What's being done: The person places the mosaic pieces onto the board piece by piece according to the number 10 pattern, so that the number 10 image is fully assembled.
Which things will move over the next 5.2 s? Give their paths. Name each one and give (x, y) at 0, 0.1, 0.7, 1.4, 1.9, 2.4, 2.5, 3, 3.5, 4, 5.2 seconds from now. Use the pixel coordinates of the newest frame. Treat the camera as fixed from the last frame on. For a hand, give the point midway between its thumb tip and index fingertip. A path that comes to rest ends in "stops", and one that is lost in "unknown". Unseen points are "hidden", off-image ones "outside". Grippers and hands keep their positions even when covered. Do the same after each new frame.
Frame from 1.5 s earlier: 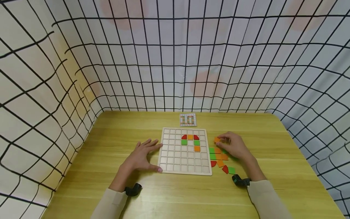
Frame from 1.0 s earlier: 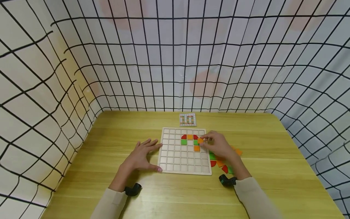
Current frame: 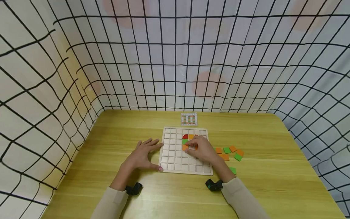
green square tile: (238, 158) (238, 158) (238, 158) hidden hidden (243, 158) (244, 159) (244, 158) (235, 154) (221, 150) (199, 154)
right hand: (187, 148) (187, 148) (188, 147) (211, 148) (234, 151) (245, 155) (247, 156) (245, 158) (236, 154) (222, 151) (201, 155)

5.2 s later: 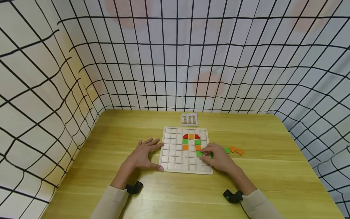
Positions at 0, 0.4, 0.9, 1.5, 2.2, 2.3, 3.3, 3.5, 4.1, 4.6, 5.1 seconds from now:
green square tile: (232, 171) (232, 171) (232, 171) (232, 171) (234, 166) (234, 166) (233, 154) (227, 152) (207, 152) (190, 152) (185, 153)
right hand: (201, 155) (201, 154) (213, 151) (230, 159) (236, 164) (236, 165) (234, 156) (229, 154) (209, 153) (193, 153) (188, 154)

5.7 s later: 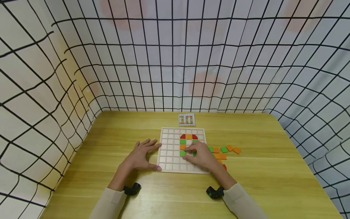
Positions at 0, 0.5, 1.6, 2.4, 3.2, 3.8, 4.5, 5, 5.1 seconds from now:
red quarter-circle tile: (225, 167) (225, 167) (225, 167) (230, 165) (229, 163) (225, 160) (201, 159) stops
right hand: (185, 153) (191, 152) (221, 160) (230, 162) (229, 164) (226, 160) (204, 160) (202, 161) (201, 161)

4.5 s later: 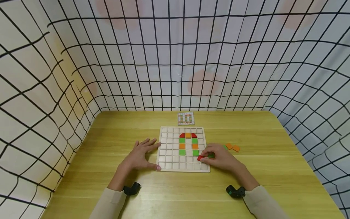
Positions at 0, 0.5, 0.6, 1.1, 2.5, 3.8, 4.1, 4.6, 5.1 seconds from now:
orange square tile: (236, 148) (236, 148) (236, 148) (236, 148) (237, 149) (229, 148) (218, 150) (201, 153) (190, 158)
right hand: (203, 159) (201, 159) (200, 159) (198, 159) (236, 149) (229, 149) (219, 151) (202, 154) (192, 159)

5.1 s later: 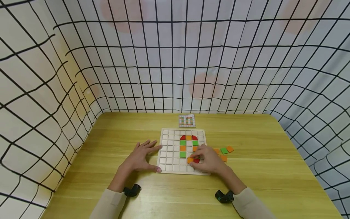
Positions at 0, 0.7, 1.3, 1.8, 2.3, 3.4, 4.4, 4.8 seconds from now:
red quarter-circle tile: hidden hidden hidden (212, 164) (214, 165) (214, 165) (213, 161) (207, 158)
right hand: (192, 161) (192, 161) (203, 157) (213, 162) (218, 164) (216, 166) (215, 162) (210, 160)

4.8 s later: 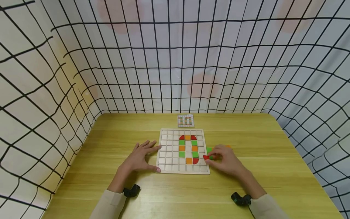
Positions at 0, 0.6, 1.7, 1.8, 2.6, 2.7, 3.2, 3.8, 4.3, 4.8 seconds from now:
red quarter-circle tile: (206, 158) (193, 158) (183, 160) stops
right hand: (209, 160) (195, 160) (185, 161) (185, 161) (185, 161) (185, 160) (203, 153) (226, 147) (233, 146) (233, 147)

